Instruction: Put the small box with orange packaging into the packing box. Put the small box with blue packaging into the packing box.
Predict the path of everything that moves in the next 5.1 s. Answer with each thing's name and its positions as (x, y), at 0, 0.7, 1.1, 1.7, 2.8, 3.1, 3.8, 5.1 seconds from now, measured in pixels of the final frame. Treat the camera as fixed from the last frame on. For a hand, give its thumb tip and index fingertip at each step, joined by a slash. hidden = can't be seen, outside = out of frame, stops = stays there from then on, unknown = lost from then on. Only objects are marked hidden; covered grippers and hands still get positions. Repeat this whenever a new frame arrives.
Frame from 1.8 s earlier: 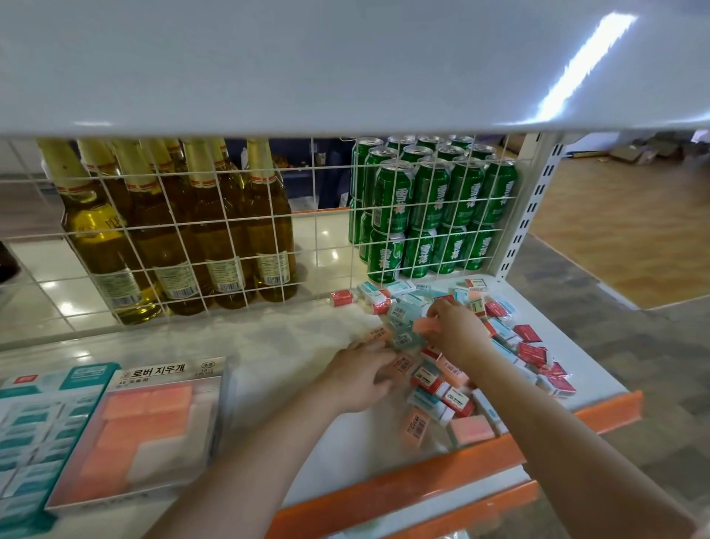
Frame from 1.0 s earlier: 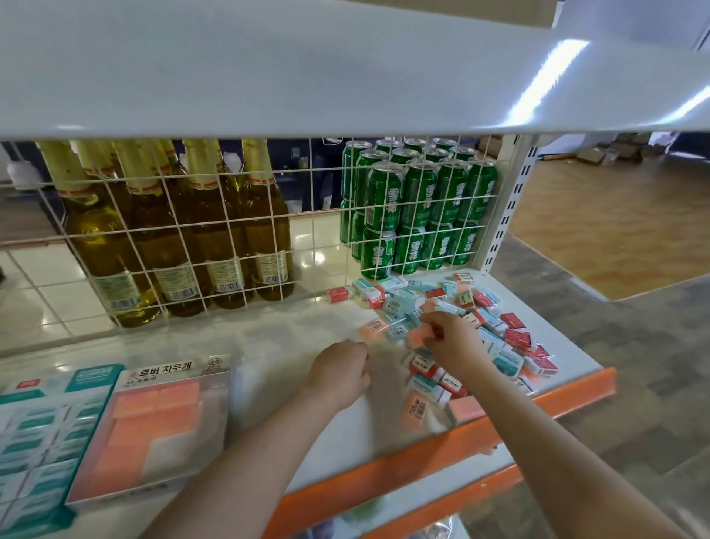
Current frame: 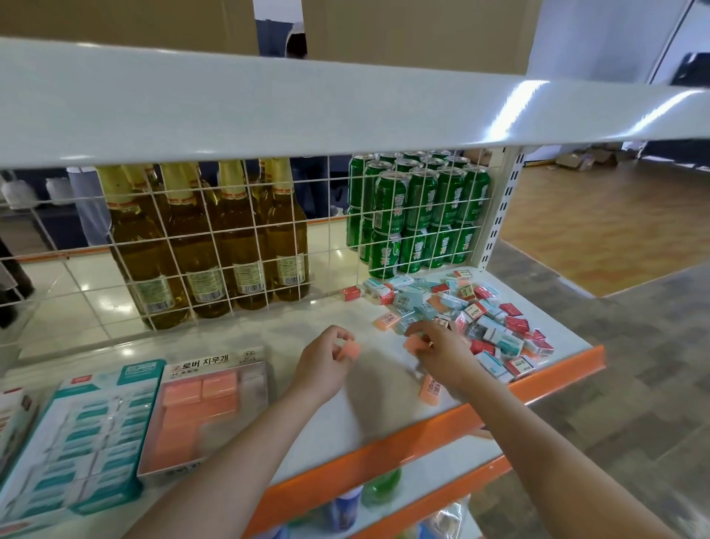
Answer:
orange eraser block: (415, 343) (382, 357) (369, 357) (278, 357) (215, 405) (211, 405) (222, 397) (222, 397)
orange eraser block: (349, 350) (339, 355) (334, 354) (238, 352) (193, 405) (189, 407) hidden (180, 407)
left hand: (354, 345)/(355, 341) (326, 359)/(328, 347) (320, 358)/(322, 354) (224, 349)/(222, 339) (180, 393)/(188, 384) (182, 403)/(185, 396) (232, 372)/(239, 367) (371, 332)/(370, 324)
right hand: (423, 350)/(404, 333) (399, 359)/(391, 347) (389, 356)/(380, 348) (297, 349)/(288, 343) (235, 394)/(227, 391) (232, 389)/(223, 388) (296, 348)/(291, 341) (410, 300)/(411, 296)

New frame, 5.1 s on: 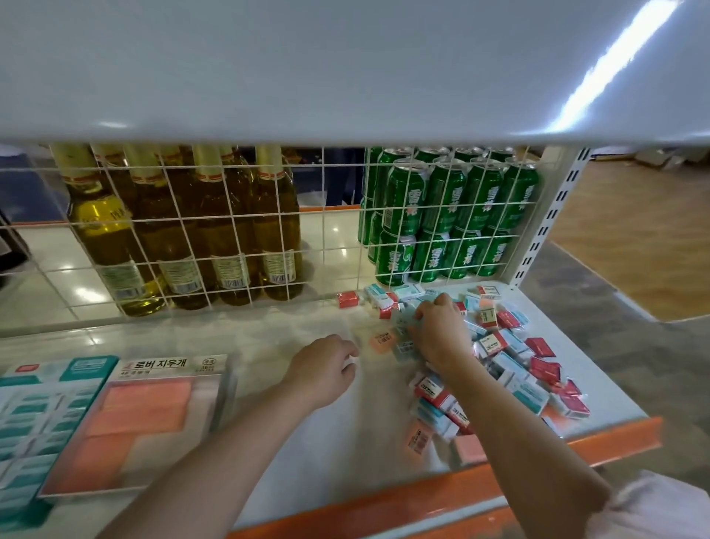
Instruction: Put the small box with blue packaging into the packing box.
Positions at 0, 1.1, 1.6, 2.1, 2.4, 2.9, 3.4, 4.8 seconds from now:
blue eraser block: hidden (416, 327) (408, 341) (393, 342) (381, 345) (365, 353) (375, 354) (142, 386)
blue eraser block: hidden (466, 325) (463, 343) (457, 348) (450, 356) (440, 373) (425, 363) (200, 386)
left hand: (356, 355)/(360, 343) (417, 331)/(412, 321) (419, 358)/(404, 338) (395, 346)/(396, 329) (376, 341)/(381, 330) (360, 352)/(365, 341) (357, 354)/(363, 343) (118, 380)/(130, 366)
right hand: (414, 319)/(416, 313) (479, 317)/(477, 316) (471, 358)/(459, 327) (461, 348)/(460, 339) (457, 351)/(447, 338) (448, 371)/(442, 353) (447, 368)/(433, 351) (215, 363)/(212, 363)

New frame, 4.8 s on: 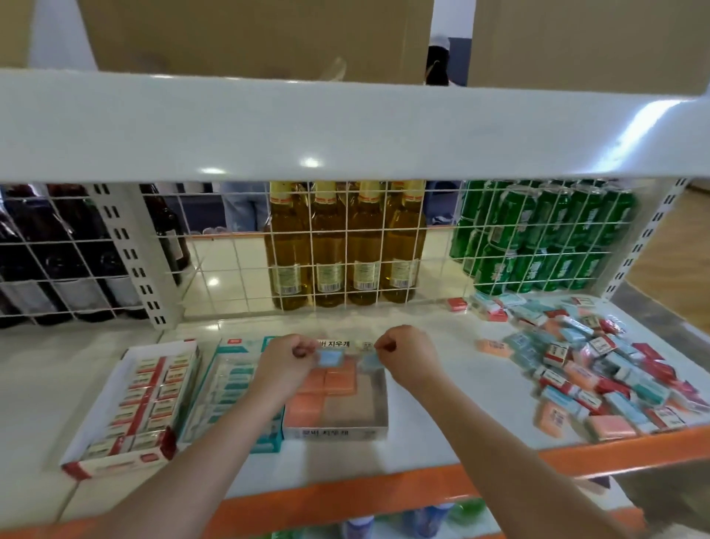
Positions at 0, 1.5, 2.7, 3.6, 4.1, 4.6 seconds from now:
blue eraser block: (331, 357) (331, 362) (340, 369) (361, 364) (364, 380) (363, 382)
left hand: (315, 350)/(320, 341) (319, 353)/(325, 346) (325, 362)/(331, 352) (349, 352)/(351, 343) (345, 377)/(344, 362) (346, 379)/(345, 362)
right hand: (385, 342)/(376, 344) (375, 357)/(368, 350) (374, 354)/(366, 350) (373, 364)/(365, 347) (374, 368)/(368, 359) (366, 376)/(367, 362)

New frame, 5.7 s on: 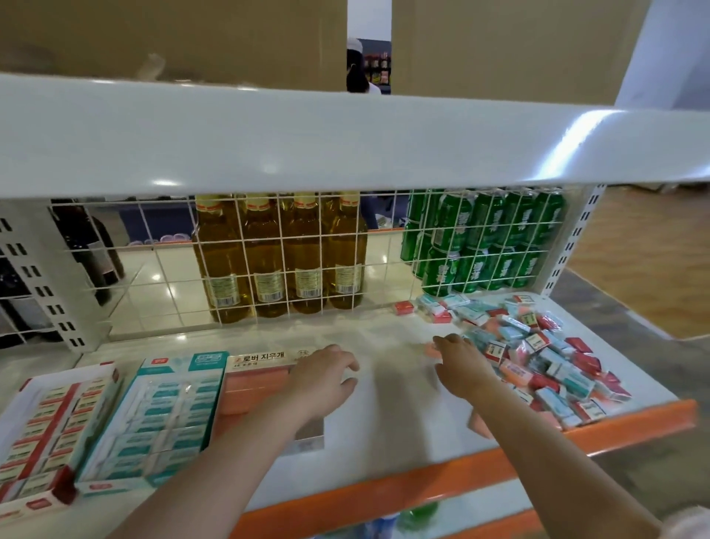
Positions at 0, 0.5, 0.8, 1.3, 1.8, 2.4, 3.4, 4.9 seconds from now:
orange eraser block with barcode: (433, 351) (436, 362) (460, 362) (531, 375) (525, 384) (483, 394) (482, 402) (296, 390)
orange eraser block with barcode: (479, 423) (479, 423) (479, 423) (488, 412) (452, 390) (405, 386) (404, 380) (238, 407)
left hand: (358, 372)/(360, 360) (375, 370)/(377, 360) (401, 376)/(402, 370) (496, 416)/(480, 406) (449, 391)/(443, 383) (409, 386)/(403, 401) (390, 374)/(400, 358) (229, 393)/(239, 381)
right hand: (443, 359)/(435, 336) (439, 353)/(441, 350) (462, 364)/(467, 357) (536, 382)/(532, 375) (523, 388)/(525, 392) (488, 387)/(474, 380) (484, 395)/(477, 379) (316, 375)/(304, 375)

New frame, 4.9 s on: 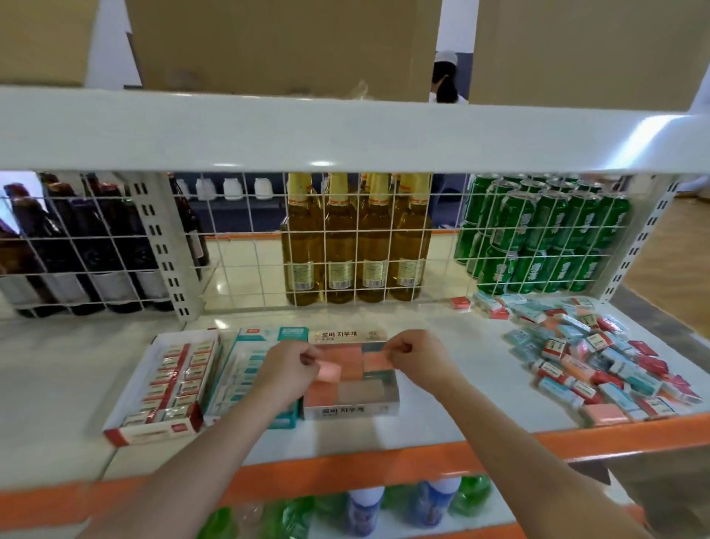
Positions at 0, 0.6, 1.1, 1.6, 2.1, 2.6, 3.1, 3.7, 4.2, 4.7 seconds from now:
orange eraser block with barcode: (377, 360) (360, 377) (336, 392) (331, 390) (324, 388) stops
orange eraser block with barcode: (327, 370) (321, 380) (318, 395) stops
red and white sleeved eraser: (550, 370) (550, 370) (550, 370) (550, 370) (550, 370) (550, 370) (550, 370) (550, 370) (548, 371) (534, 370)
red and white sleeved eraser: (584, 389) (584, 389) (584, 389) (584, 389) (584, 389) (584, 389) (584, 389) (584, 389) (583, 387) (580, 374)
left hand: (317, 359)/(324, 350) (310, 363)/(315, 359) (303, 353)/(312, 347) (325, 391)/(326, 359) (340, 406)/(333, 382) (421, 374)/(423, 361) (499, 379)/(496, 369) (549, 366)/(543, 352) (550, 378)/(541, 361) (524, 368)/(528, 360)
right hand: (392, 350)/(381, 349) (375, 366)/(363, 366) (348, 378)/(340, 382) (350, 378)/(341, 381) (386, 366)/(371, 363) (478, 366)/(458, 360) (575, 382)/(565, 365) (576, 391)/(576, 389) (586, 391)/(577, 378) (597, 373)/(582, 358)

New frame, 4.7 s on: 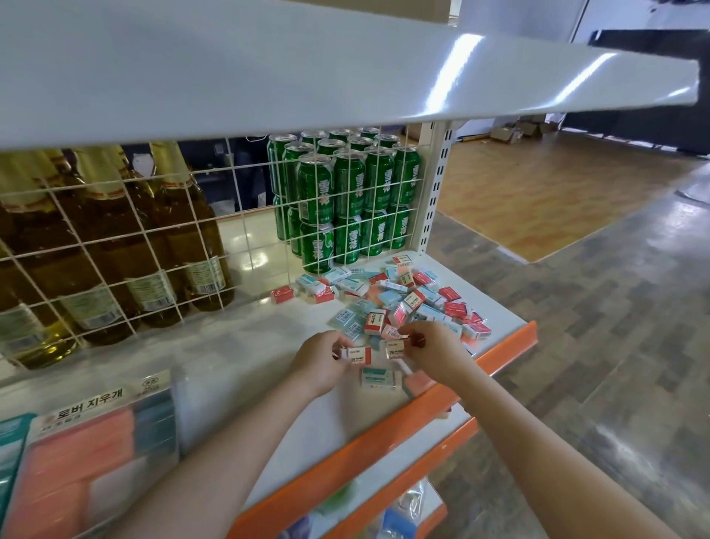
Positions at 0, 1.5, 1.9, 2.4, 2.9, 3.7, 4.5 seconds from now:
red and white sleeved eraser: (356, 355) outside outside outside outside hidden hidden
red and white sleeved eraser: (395, 348) outside outside outside outside outside hidden
left hand: (347, 356)/(351, 344) outside outside outside outside (198, 414)/(213, 403) (327, 357)/(331, 346)
right hand: (409, 341)/(397, 328) outside outside outside outside (314, 386)/(297, 383) (391, 372)/(387, 364)

